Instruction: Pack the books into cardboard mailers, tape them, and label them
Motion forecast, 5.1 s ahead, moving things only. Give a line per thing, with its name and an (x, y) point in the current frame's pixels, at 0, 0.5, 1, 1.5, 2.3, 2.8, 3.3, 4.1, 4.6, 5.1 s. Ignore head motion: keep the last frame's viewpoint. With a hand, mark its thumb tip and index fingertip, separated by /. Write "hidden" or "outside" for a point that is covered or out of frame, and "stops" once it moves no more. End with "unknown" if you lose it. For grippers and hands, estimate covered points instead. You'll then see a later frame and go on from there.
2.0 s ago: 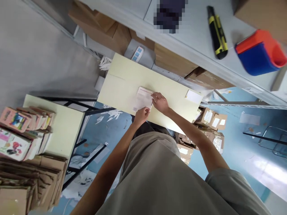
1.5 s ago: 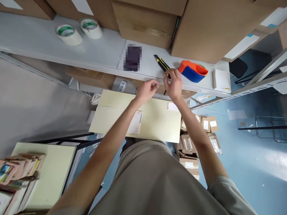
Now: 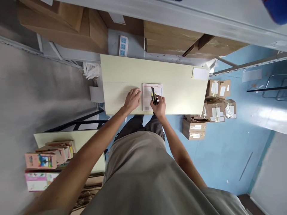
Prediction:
yellow and black utility knife: (154, 97) (144, 91) (144, 90) (143, 93) (143, 113) (150, 117) (186, 80) outside outside outside
left hand: (139, 98)/(143, 93) (137, 95)/(143, 89) (137, 94)/(143, 89) (138, 94)/(143, 91) (139, 93)/(143, 88) (138, 99)/(140, 89) (170, 85)/(174, 85) (173, 64)/(178, 63) (144, 102)/(144, 101) unknown
right hand: (153, 101)/(155, 96) (143, 94)/(144, 87) (143, 94)/(144, 87) (143, 98)/(144, 91) (144, 117)/(143, 114) (151, 122)/(151, 115) (183, 86)/(189, 75) outside (160, 98)/(161, 94) (157, 97)/(160, 98)

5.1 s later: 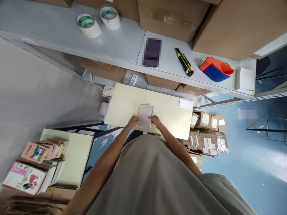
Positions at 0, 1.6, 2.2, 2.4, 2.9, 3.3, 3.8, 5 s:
white and blue book: (145, 117) (159, 111) (159, 110) (159, 111) (158, 111) (154, 111) (145, 111) (121, 100)
right hand: (148, 116)/(150, 118) (155, 116)/(153, 116) (169, 111)/(162, 113) (174, 111)/(165, 112) (173, 111)/(161, 111) (158, 114)/(154, 120) (158, 116)/(161, 106) unknown

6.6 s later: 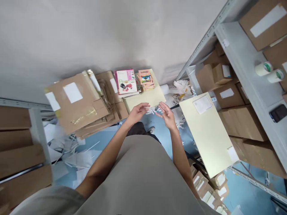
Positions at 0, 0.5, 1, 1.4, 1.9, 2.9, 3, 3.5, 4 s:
cardboard mailer box with white labels: (76, 102) (76, 102) (75, 103) (70, 105) (62, 109) outside outside (104, 102) (177, 111)
left hand: (149, 110)/(149, 105) (87, 106)/(95, 102) (45, 101)/(60, 99) (40, 107)/(53, 103) (44, 121)/(53, 107) unknown
right hand: (159, 112)/(159, 103) (102, 118)/(108, 117) (90, 116)/(100, 118) (83, 115)/(90, 113) (64, 120)/(76, 114) (93, 124)/(97, 113) (92, 123)/(97, 113) (150, 113)/(155, 105) (218, 147)/(223, 140)

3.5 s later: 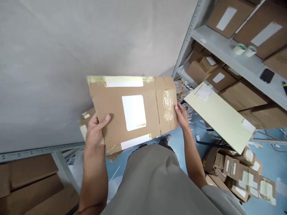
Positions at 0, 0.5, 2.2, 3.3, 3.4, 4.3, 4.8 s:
cardboard mailer box with white labels: (134, 112) (190, 100) (224, 111) (223, 112) (222, 112) (225, 110) (225, 110)
left hand: (113, 116)/(108, 111) (202, 92)/(191, 89) (228, 97)/(223, 100) (233, 100)/(223, 100) (231, 98)/(221, 99) (228, 100)/(226, 97) (231, 98)/(233, 93)
right hand: (175, 106)/(173, 100) (237, 116)/(237, 110) (251, 118)/(243, 117) (254, 111)/(247, 111) unknown

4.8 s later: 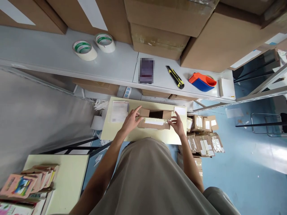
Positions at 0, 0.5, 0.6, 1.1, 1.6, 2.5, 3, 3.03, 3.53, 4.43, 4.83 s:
orange and blue tape dispenser: (202, 82) (202, 82) (202, 82) (202, 82) (202, 82) (201, 81) (185, 104) (182, 107) (162, 120) (143, 130) (142, 129)
left hand: (142, 117)/(141, 108) (142, 118)/(142, 115) (142, 118)/(141, 116) (142, 117)/(141, 117) (142, 114)/(141, 115) (199, 96)/(198, 97) (178, 117)/(177, 115) (177, 118)/(175, 116) (164, 130)/(159, 128) (135, 123)/(137, 127) (135, 125)/(136, 126)
right hand: (168, 120)/(172, 112) (168, 121)/(167, 117) (168, 122)/(167, 118) (167, 120)/(165, 118) (166, 118)/(164, 117) (199, 85)/(202, 78) (185, 109)/(185, 106) (182, 112)/(183, 109) (161, 126)/(164, 123) (142, 136)/(151, 133) (137, 130)/(150, 132)

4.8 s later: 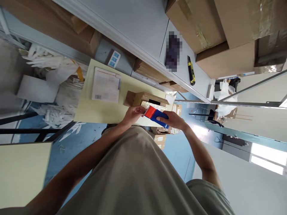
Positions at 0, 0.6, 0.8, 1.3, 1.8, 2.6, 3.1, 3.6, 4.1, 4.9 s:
cardboard mailer box with white labels: (147, 102) (147, 102) (147, 102) (144, 104) (145, 104) (144, 104) (146, 105) (148, 106) (147, 106) (146, 108)
orange and blue tape dispenser: (157, 116) (166, 109) (171, 111) (163, 106) (159, 105) (158, 107) (166, 108) (165, 109) (162, 108) (160, 109)
left hand: (148, 112)/(145, 113) (141, 100)/(138, 103) (137, 97)/(134, 100) (140, 97)/(137, 101) (138, 99)/(137, 102) (147, 108)/(150, 99) (144, 108)/(145, 102) (142, 107)/(144, 100) (145, 101)/(140, 101) (143, 104)/(140, 106)
right hand: (154, 118)/(162, 120) (160, 110)/(174, 113) (163, 111)/(178, 113) (157, 106)/(170, 109) (154, 104)/(166, 109) (153, 106)/(165, 110) (161, 108)/(172, 112) (162, 110)/(168, 110) (161, 108)/(161, 105) (159, 110)/(159, 105)

